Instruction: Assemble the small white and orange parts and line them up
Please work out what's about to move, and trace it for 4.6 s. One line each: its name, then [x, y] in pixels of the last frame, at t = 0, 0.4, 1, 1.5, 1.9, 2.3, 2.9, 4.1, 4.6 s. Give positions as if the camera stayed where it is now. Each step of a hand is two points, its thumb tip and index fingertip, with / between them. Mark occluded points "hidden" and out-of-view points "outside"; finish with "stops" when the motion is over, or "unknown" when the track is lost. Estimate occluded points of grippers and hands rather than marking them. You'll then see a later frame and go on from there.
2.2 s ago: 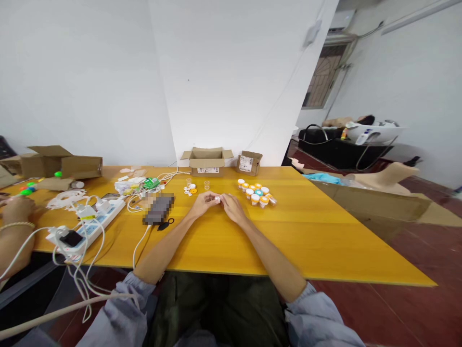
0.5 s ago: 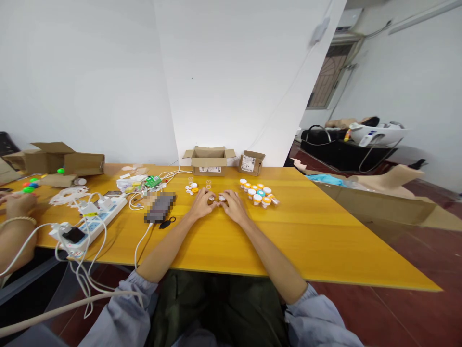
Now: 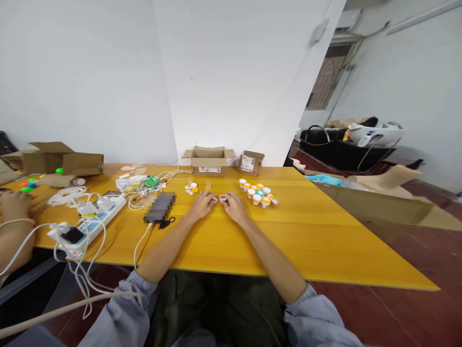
left hand: [215, 201]/[218, 199] [215, 201]/[217, 198] [217, 204]/[217, 200] [218, 203]/[219, 196] [219, 202]/[216, 193] [220, 201]/[212, 191] [220, 200]/[214, 190] [222, 204]/[223, 199] [221, 204]/[221, 199]

